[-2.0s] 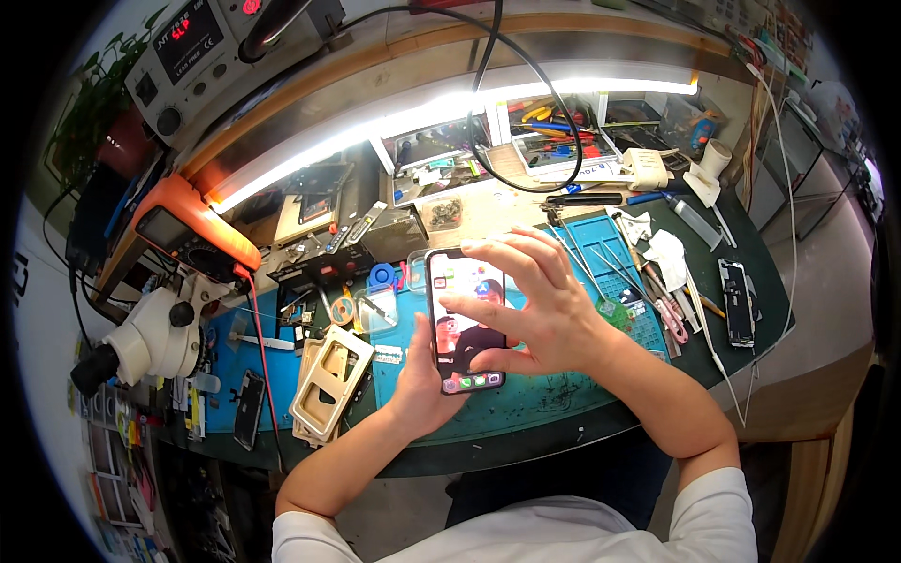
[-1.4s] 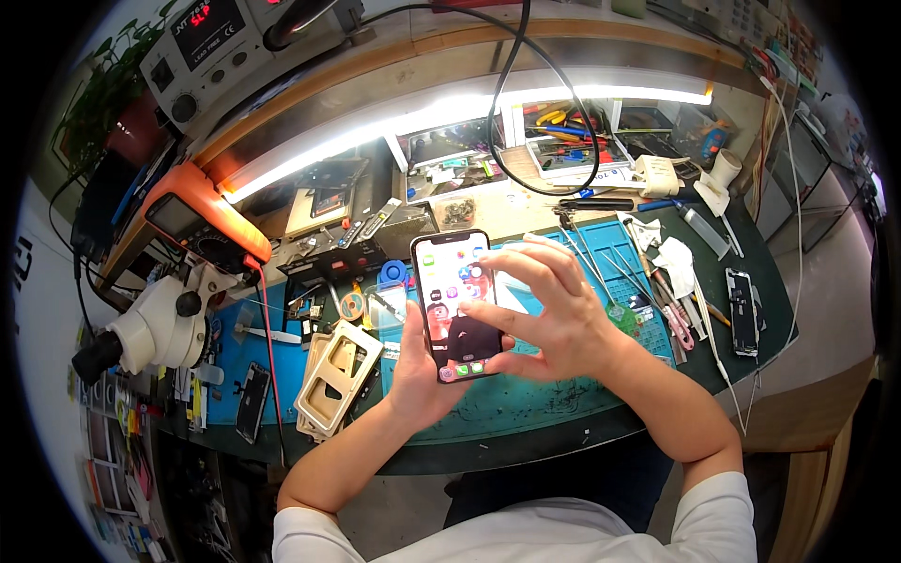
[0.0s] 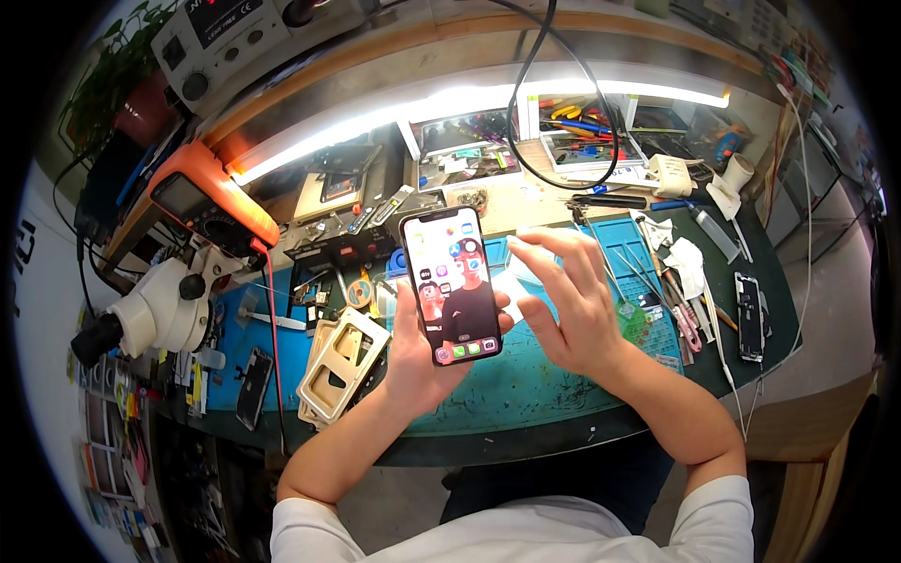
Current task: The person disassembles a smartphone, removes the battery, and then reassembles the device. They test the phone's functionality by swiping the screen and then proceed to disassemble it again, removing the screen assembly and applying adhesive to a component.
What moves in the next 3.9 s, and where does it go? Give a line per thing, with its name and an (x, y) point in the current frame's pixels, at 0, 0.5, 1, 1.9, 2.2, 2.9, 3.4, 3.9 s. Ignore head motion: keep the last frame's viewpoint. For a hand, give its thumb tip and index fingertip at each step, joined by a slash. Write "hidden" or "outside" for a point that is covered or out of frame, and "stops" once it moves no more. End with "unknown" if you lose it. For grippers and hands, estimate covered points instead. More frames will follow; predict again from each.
smartphone body: (452, 287) (461, 291) (452, 305) (459, 313) (457, 313) (446, 302) (426, 290) (447, 301)
phone screen assembly: (452, 287) (461, 291) (452, 305) (459, 313) (457, 313) (446, 302) (426, 290) (447, 301)
left hand: (387, 281)/(476, 271) (405, 288)/(483, 272) (396, 281)/(469, 262) (408, 285)/(478, 271) (398, 283)/(475, 271) (382, 276)/(461, 257) (365, 266)/(448, 244) (378, 271)/(464, 258)
right hand: (513, 303)/(512, 251) (521, 288)/(489, 270) (538, 262)/(513, 253) (504, 311)/(515, 248) (504, 309)/(514, 246) (505, 308)/(515, 246) (491, 383)/(464, 343) (490, 344)/(482, 284)

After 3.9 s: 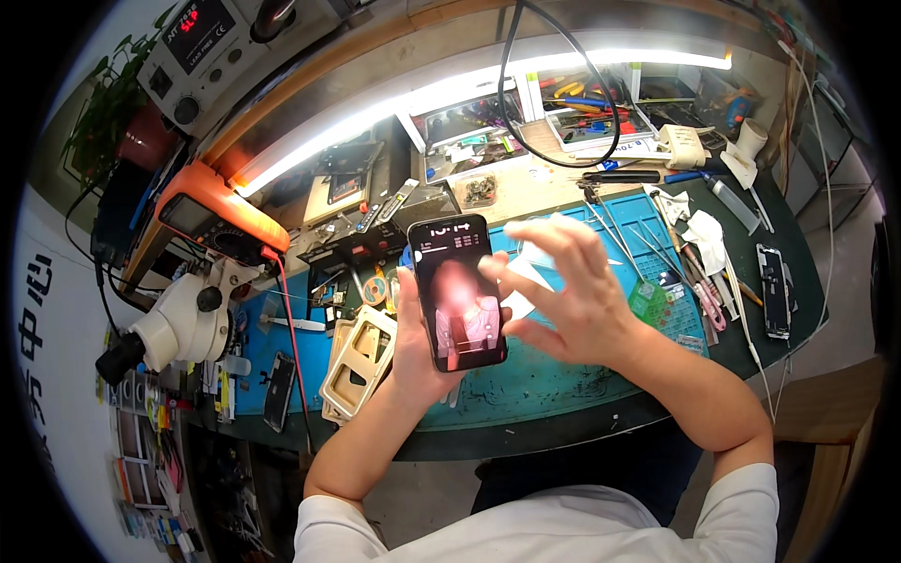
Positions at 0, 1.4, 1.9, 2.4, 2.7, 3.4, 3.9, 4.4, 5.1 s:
smartphone body: (459, 293) (456, 288) (484, 306) (463, 292) (453, 288) (456, 288) (461, 292) (462, 292) (469, 290)
phone screen assembly: (459, 293) (456, 288) (484, 306) (463, 292) (453, 288) (456, 288) (461, 292) (462, 292) (469, 290)
left hand: (387, 269)/(473, 248) (383, 273)/(472, 243) (421, 280)/(501, 267) (394, 271)/(483, 252) (382, 267)/(470, 239) (389, 266)/(472, 242) (393, 270)/(479, 255) (394, 268)/(474, 244) (397, 283)/(491, 242)
right hand: (503, 334)/(490, 274) (488, 364)/(485, 296) (499, 323)/(509, 237) (500, 375)/(487, 318) (501, 375)/(483, 319) (498, 364)/(481, 309) (505, 323)/(503, 257) (515, 299)/(518, 239) (476, 346)/(491, 226)

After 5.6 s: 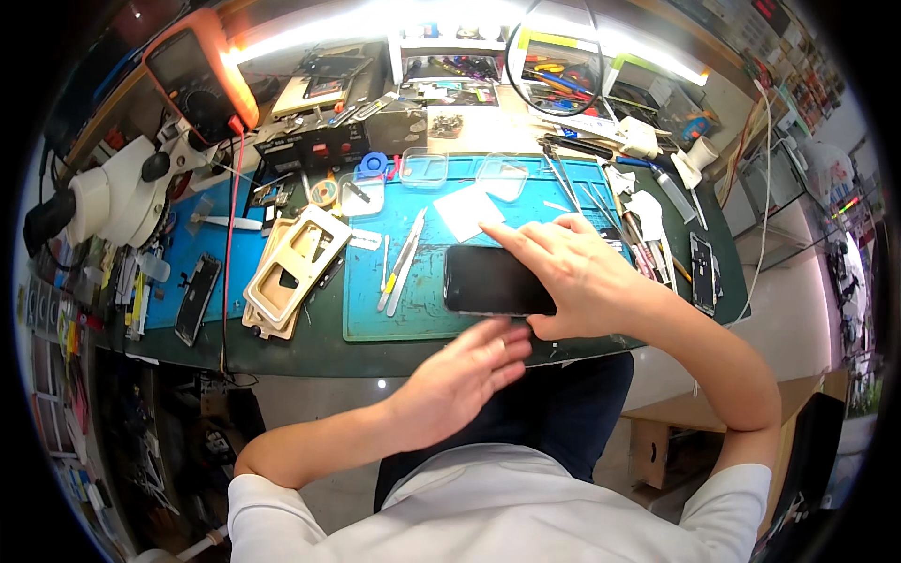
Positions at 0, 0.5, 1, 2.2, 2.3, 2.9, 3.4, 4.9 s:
smartphone body: (507, 281) (495, 291) (497, 292) (507, 291) (506, 292) (512, 289) (497, 299) (500, 292)
phone screen assembly: (507, 281) (496, 291) (498, 292) (506, 287) (505, 288) (512, 285) (494, 283) (484, 240)
white cotton swab: (384, 263) (384, 263) (382, 251) (361, 264) stops
left hand: (494, 342)/(517, 322) (390, 316)/(366, 260) (377, 262)/(358, 262) (494, 327)/(501, 251) (493, 323)/(498, 248) (497, 318)/(513, 242) (477, 296)/(497, 232) (448, 260)/(465, 231)
right hand: (542, 312)/(488, 221) (536, 317)/(476, 236) (540, 307)/(498, 227) (560, 292)/(549, 243) (558, 295)/(548, 242) (552, 309)/(545, 253) (544, 269)/(534, 251) (542, 240)/(542, 226)

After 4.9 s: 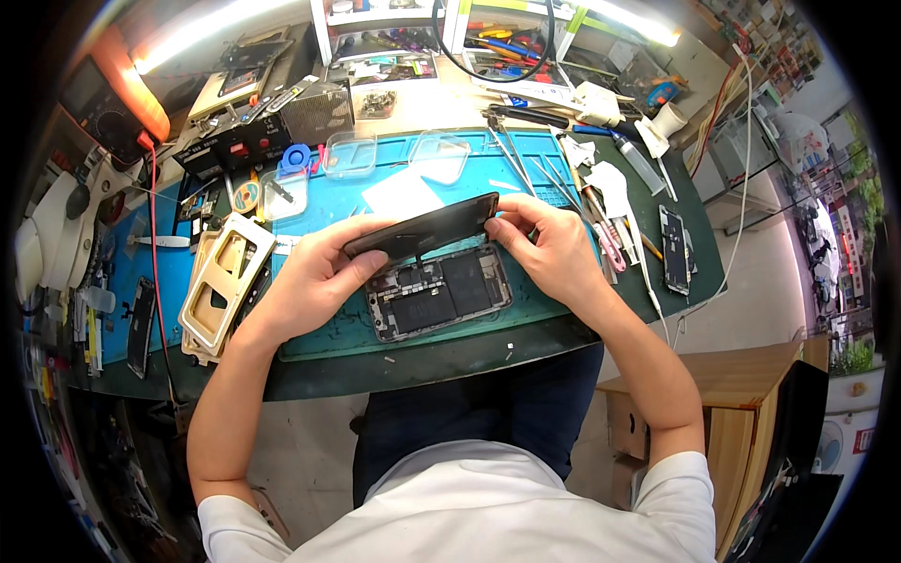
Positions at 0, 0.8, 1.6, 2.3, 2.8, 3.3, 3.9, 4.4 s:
phone screen assembly: (422, 231) (427, 230) (425, 231) (434, 233) (454, 243) (450, 241) (446, 240) (437, 236)
metal tweezers with yellow grip: (329, 256) (329, 256) (329, 256) (329, 256) (329, 256) (342, 244) (428, 130) (564, 308)
left hand: (381, 258)/(399, 223) (377, 258)/(395, 209) (370, 263)/(384, 206) (391, 263)/(399, 216) (413, 270)/(429, 246) (415, 278)/(428, 250) (385, 264)/(404, 241) (377, 253)/(399, 222)
right hand: (490, 225)/(489, 208) (548, 203)/(541, 196) (627, 209)/(636, 208) (641, 207)/(647, 195) (528, 155)/(520, 136) (369, 241)/(354, 234) (438, 145)/(421, 138) (580, 310)/(556, 287)

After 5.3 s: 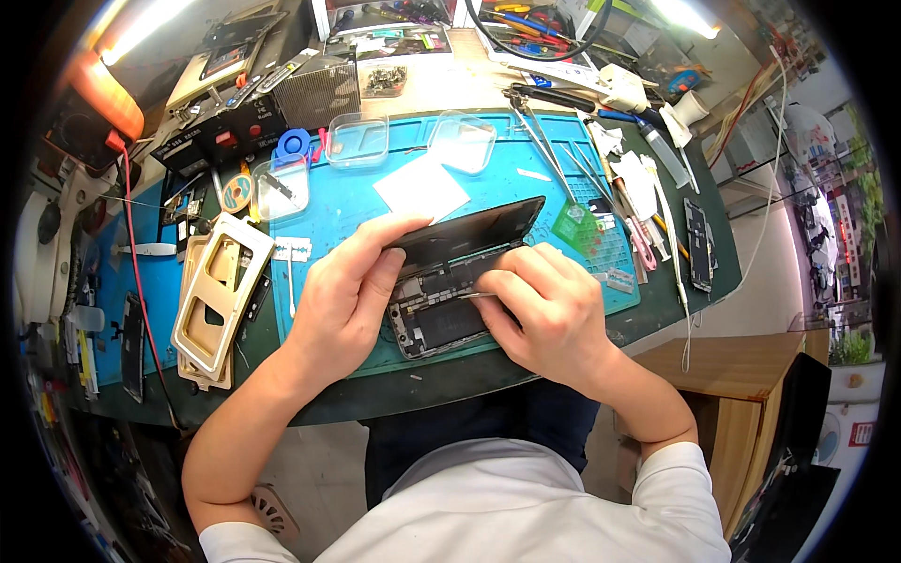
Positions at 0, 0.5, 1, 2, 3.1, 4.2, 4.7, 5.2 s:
phone screen assembly: (467, 235) (468, 234) (468, 234) hidden (469, 235) (467, 235) (465, 230) (397, 175)
metal tweezers with yellow grip: (481, 294) (478, 293) (477, 293) (481, 294) (483, 291) (465, 293) (482, 287) (604, 276)
right hand: (488, 298)/(491, 291) (486, 297)/(491, 288) (486, 298)/(493, 291) (486, 298)/(491, 290) (495, 294)/(503, 292) (479, 297)/(484, 285) (493, 289)/(493, 277) (516, 303)/(512, 237)

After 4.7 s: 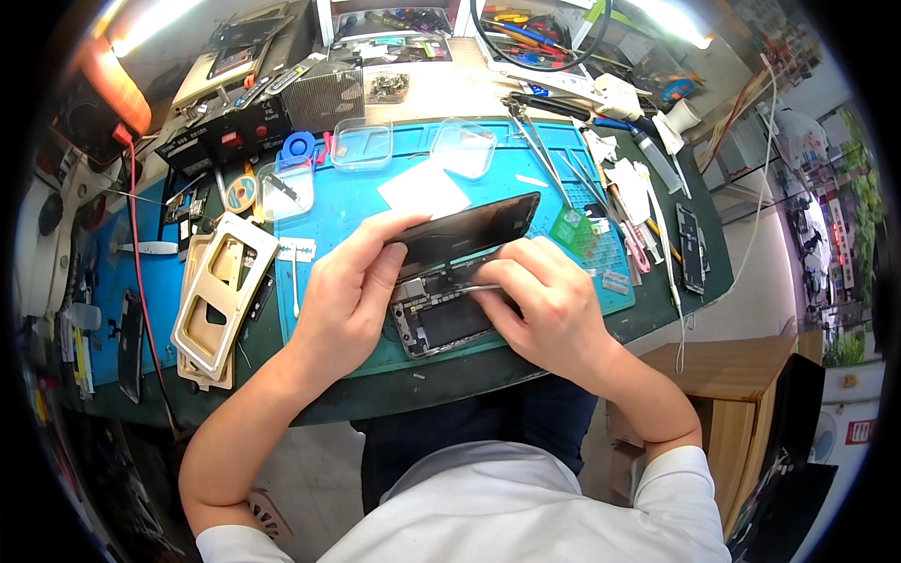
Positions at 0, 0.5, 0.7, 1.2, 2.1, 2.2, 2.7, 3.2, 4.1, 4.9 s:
smartphone body: (453, 307) (453, 307) (452, 312) (589, 163) (597, 174) stops
phone screen assembly: (466, 234) (400, 180) (354, 159) (399, 178) (453, 298) (456, 304) (471, 290) (486, 261) (511, 260) (495, 277)
metal tweezers with yellow grip: (484, 287) (595, 275) (634, 270) stops
left hand: (397, 247)/(420, 216) (314, 198)/(334, 169) (273, 190)/(294, 167) (343, 227)/(343, 179) (411, 283)/(411, 252) (418, 288)/(412, 263) (396, 236)/(408, 218) (441, 306)/(451, 278) (387, 344)/(390, 324) (419, 332)/(407, 300)
right hand: (491, 291)/(492, 280) (514, 304)/(511, 241) (482, 340)/(449, 269) (576, 190)/(604, 150) (509, 260)/(480, 260) (512, 267)/(481, 266) (522, 283)/(494, 263) (522, 299)/(499, 263) (520, 302)/(520, 223) (490, 333)/(493, 261)

